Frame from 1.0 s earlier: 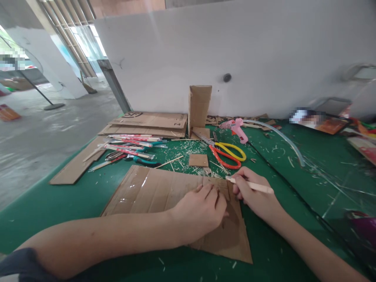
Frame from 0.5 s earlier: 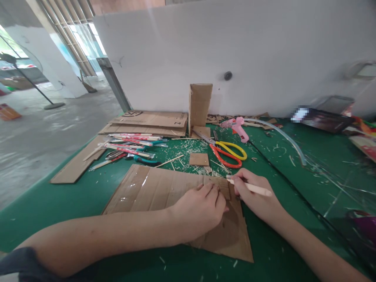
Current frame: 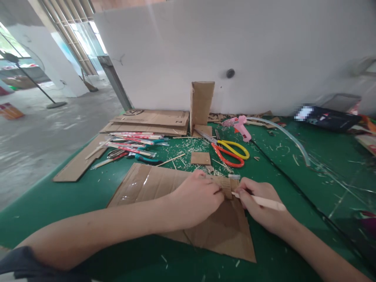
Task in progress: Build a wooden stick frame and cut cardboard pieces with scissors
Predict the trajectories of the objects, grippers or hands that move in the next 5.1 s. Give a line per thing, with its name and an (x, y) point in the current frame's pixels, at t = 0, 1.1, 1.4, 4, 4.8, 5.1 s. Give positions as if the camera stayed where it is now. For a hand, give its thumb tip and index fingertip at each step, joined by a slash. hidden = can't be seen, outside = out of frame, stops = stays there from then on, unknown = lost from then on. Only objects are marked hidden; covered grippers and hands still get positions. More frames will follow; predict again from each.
cream marker pen: (259, 201) (261, 197) (241, 212) (275, 191) (204, 171) (202, 172)
small cardboard template square: (224, 188) (224, 188) hidden (227, 187) (212, 190) (211, 190)
left hand: (213, 200)/(216, 202) (212, 195)/(224, 200) unknown
right hand: (238, 189)/(245, 200) (241, 188)/(246, 201) (223, 201)/(224, 205) (248, 179)/(254, 187) (196, 174)/(206, 184) (195, 177)/(204, 184)

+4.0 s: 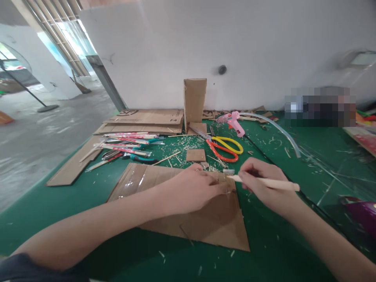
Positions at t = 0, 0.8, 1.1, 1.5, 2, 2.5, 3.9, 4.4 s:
cream marker pen: (264, 183) (198, 167) (196, 168) (196, 164) (238, 132) (276, 162) (264, 168) (237, 166)
small cardboard template square: (220, 181) (207, 185) (206, 185) (206, 183) (208, 181) (211, 178) (205, 161) (189, 174)
left hand: (214, 193)/(223, 189) (274, 241)/(231, 186) (271, 240)/(230, 187) (271, 240)/(228, 185) (235, 206)/(223, 209) (216, 182)/(219, 190) (206, 158)/(209, 153) (192, 174)/(189, 168)
right hand: (239, 172)/(245, 180) (189, 171)/(200, 180) (189, 173)/(198, 180) (190, 167)/(198, 172) (220, 135)/(221, 140) (249, 156)/(255, 168) (248, 160)/(252, 168) (220, 164)/(220, 168)

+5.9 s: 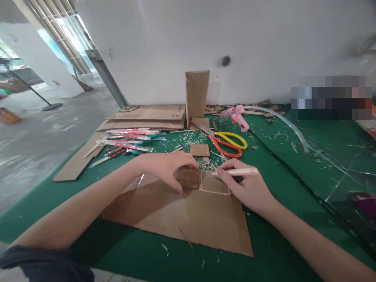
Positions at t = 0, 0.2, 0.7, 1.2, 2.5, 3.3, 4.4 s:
cream marker pen: (235, 172) (235, 173) (234, 173) (233, 173) (236, 176) (205, 193) (218, 194)
left hand: (183, 195)/(199, 172) (185, 194)/(202, 172) (186, 195)/(205, 172) (192, 183)/(203, 172) (200, 186)/(200, 171) (196, 180)/(197, 170) (198, 186)/(198, 170)
right hand: (219, 171)/(217, 176) (219, 171)/(217, 176) (218, 172)/(217, 177) (217, 173)/(218, 178) (220, 174)/(219, 176) (195, 192)/(195, 194) (209, 192)/(214, 198)

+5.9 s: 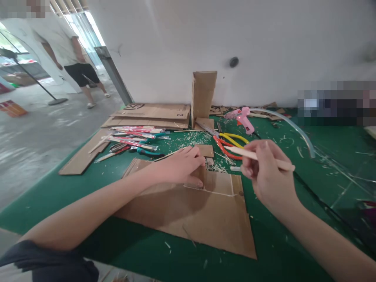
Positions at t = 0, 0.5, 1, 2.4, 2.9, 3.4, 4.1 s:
cream marker pen: (259, 157) (249, 159) (241, 159) (228, 172) (227, 175) (220, 172) (217, 174)
small cardboard template square: (198, 175) (191, 177) (184, 178) (180, 172) (182, 175) (183, 171) (184, 171)
left hand: (206, 185)/(201, 171) (192, 187)/(199, 186) (200, 175)/(196, 177) (183, 186)/(192, 166) (183, 187)/(194, 166) (182, 180)/(191, 162) (183, 181)/(191, 163)
right hand: (258, 143)/(248, 152) (246, 147)/(236, 155) (237, 145)/(228, 156) (218, 166)/(215, 171) (216, 168)/(214, 172) (210, 165)/(209, 171) (207, 167)/(207, 172)

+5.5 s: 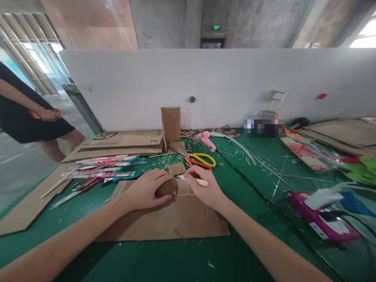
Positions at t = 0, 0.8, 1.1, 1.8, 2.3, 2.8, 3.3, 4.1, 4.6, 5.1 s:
cream marker pen: (194, 180) (196, 179) (203, 161) (207, 148) (198, 160) (187, 191) (190, 182) (207, 180) (210, 178) (208, 176)
large cardboard sheet: (164, 210) (164, 210) (164, 210) (164, 210) (164, 210) (166, 208) (167, 201) (183, 197) (187, 196) (186, 192)
orange and yellow scissors: (194, 158) (194, 158) (192, 158) (194, 145) (150, 142) (132, 146) (137, 150) (130, 155) stops
left hand: (170, 197)/(175, 180) (167, 189)/(168, 176) (168, 194)/(171, 177) (177, 187)/(179, 171) (153, 142)/(155, 139) (141, 151)/(126, 140) (153, 158)/(145, 152) (132, 177)/(140, 176) (128, 179)/(129, 180) (142, 177)/(145, 173)
right hand: (186, 176)/(186, 181) (188, 175)/(191, 180) (197, 165)/(197, 163) (200, 156)/(199, 147) (190, 164)/(190, 157) (179, 212)/(180, 193) (183, 216)/(183, 180) (201, 208)/(198, 178) (203, 200)/(201, 176) (200, 194)/(199, 174)

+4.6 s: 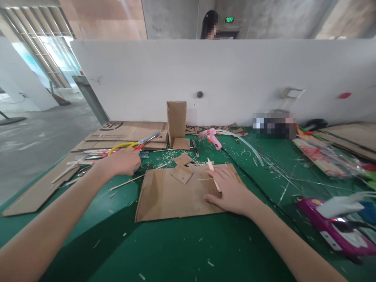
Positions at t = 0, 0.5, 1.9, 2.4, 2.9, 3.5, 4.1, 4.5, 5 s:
cream marker pen: (214, 175) (212, 173) (219, 157) (205, 161) (203, 162) (203, 161) (201, 162) (200, 163) (205, 165)
large cardboard sheet: (189, 192) (189, 188) (186, 182) stops
left hand: (131, 171)/(133, 172) (146, 170)/(149, 167) (177, 180)/(187, 175) (186, 178)/(189, 172) (187, 178)/(192, 167) stops
right hand: (206, 197)/(205, 173) (203, 192)/(203, 171) (210, 151)/(208, 157) (199, 157)/(200, 163) (197, 158)/(199, 163) (197, 158)/(199, 163) (196, 159)/(198, 164) (197, 160)/(199, 166) (200, 164)/(202, 168)

